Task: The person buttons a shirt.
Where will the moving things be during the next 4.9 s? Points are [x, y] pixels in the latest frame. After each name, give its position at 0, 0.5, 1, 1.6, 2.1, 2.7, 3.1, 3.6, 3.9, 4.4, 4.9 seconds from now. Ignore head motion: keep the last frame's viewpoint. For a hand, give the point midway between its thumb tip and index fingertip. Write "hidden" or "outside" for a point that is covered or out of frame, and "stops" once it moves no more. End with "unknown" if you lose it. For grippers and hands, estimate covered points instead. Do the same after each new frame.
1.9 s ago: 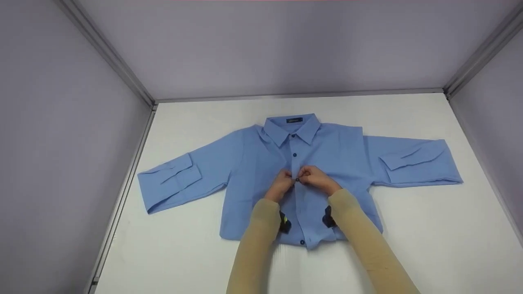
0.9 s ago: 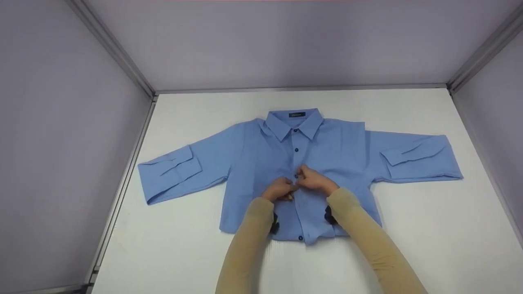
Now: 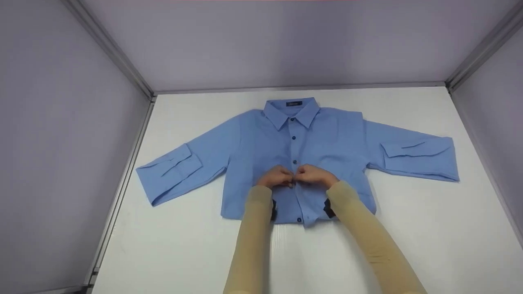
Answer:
left hand: [292, 181] [297, 185] [296, 194] [293, 193] [293, 191] [294, 190] [297, 184] [294, 187] stops
right hand: [297, 178] [303, 183] [307, 187] [303, 189] [300, 186] [299, 184] [300, 183] [296, 188] stops

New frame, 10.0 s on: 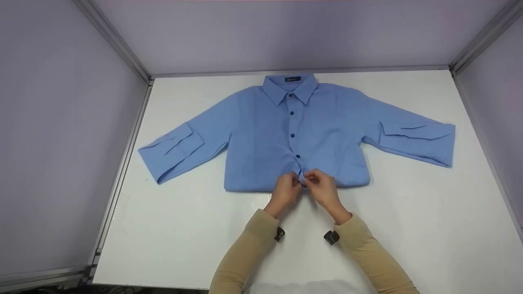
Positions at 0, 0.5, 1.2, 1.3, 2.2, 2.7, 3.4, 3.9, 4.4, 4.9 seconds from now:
left hand: [297, 184] [298, 182] [299, 182] [299, 182] [297, 180] [295, 180] [295, 177] [275, 178] [230, 176] [240, 174]
right hand: [303, 178] [302, 178] [303, 178] [303, 178] [299, 180] [300, 180] [301, 177] [324, 177] [364, 174] [361, 168]

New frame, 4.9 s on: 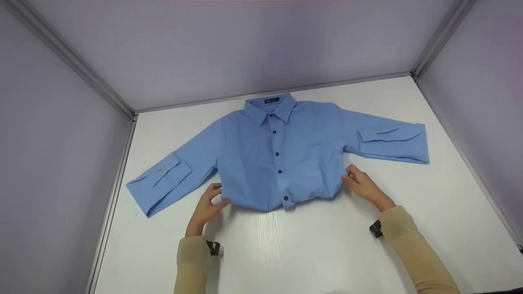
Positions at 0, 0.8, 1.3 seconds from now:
left hand: [228, 197] [212, 194] [208, 186]
right hand: [344, 177] [352, 167] [348, 156]

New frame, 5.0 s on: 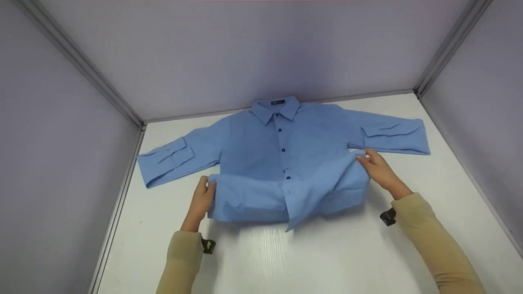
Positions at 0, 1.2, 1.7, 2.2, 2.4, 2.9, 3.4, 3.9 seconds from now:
light blue button-up shirt: [284, 151] [285, 162] stops
left hand: [213, 184] [222, 255] [285, 241] [310, 248] [312, 254] [297, 230] [292, 227] [295, 232]
right hand: [357, 158] [370, 227] [327, 222] [304, 227] [309, 226] [304, 229] [300, 229] [299, 230]

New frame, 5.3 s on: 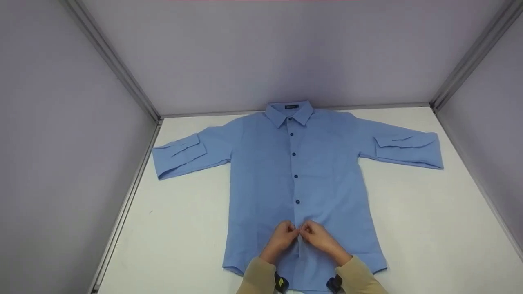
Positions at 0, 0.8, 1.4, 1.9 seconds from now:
left hand: [295, 232] [292, 233] [269, 242] [228, 252]
right hand: [300, 232] [300, 232] [339, 237] [373, 242]

